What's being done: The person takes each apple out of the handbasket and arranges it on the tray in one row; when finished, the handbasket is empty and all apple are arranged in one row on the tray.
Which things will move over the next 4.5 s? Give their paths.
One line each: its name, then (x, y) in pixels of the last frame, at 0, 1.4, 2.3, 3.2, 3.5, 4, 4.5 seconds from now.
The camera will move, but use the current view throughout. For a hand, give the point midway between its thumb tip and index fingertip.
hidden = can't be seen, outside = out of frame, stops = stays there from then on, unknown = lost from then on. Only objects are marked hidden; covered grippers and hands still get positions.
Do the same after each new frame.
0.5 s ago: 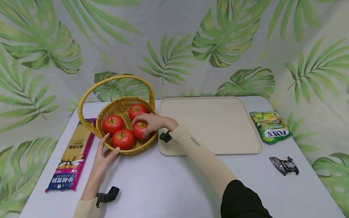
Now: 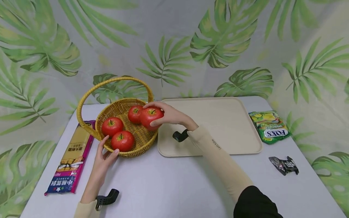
red apple: (152, 118) (171, 120) stops
red apple: (123, 141) (123, 141) (123, 141) (123, 141) (122, 142) (125, 137) (142, 121)
right hand: (150, 116) (170, 116) (163, 111) (125, 137) (124, 140) (126, 136) (143, 119)

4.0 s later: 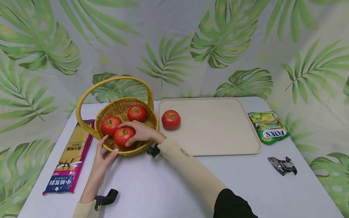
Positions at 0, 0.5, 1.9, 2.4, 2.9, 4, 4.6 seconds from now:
red apple: (124, 137) (142, 121) (194, 118) stops
right hand: (125, 135) (143, 119) (194, 116) (193, 115) (179, 110) (129, 110) (133, 113)

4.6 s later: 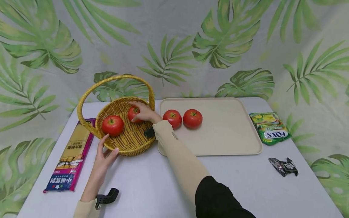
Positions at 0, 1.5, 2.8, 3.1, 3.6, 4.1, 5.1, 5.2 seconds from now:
red apple: (136, 114) (143, 114) (218, 114) (216, 119) stops
right hand: (134, 112) (143, 111) (219, 110) (217, 115) (215, 116) (211, 109) (142, 113) (138, 111)

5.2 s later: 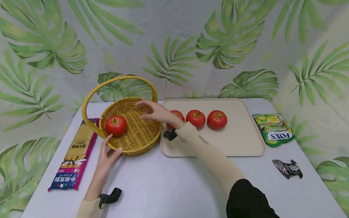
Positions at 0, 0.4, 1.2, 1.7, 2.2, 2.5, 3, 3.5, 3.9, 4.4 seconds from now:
red apple: (116, 126) (116, 126) (116, 125) (119, 124) (133, 116) (150, 116) (200, 108) (237, 108) (245, 118) (240, 120)
right hand: (141, 111) (128, 111) (120, 121) (121, 121) (135, 113) (153, 112) (203, 104) (241, 105) (250, 115) (245, 116)

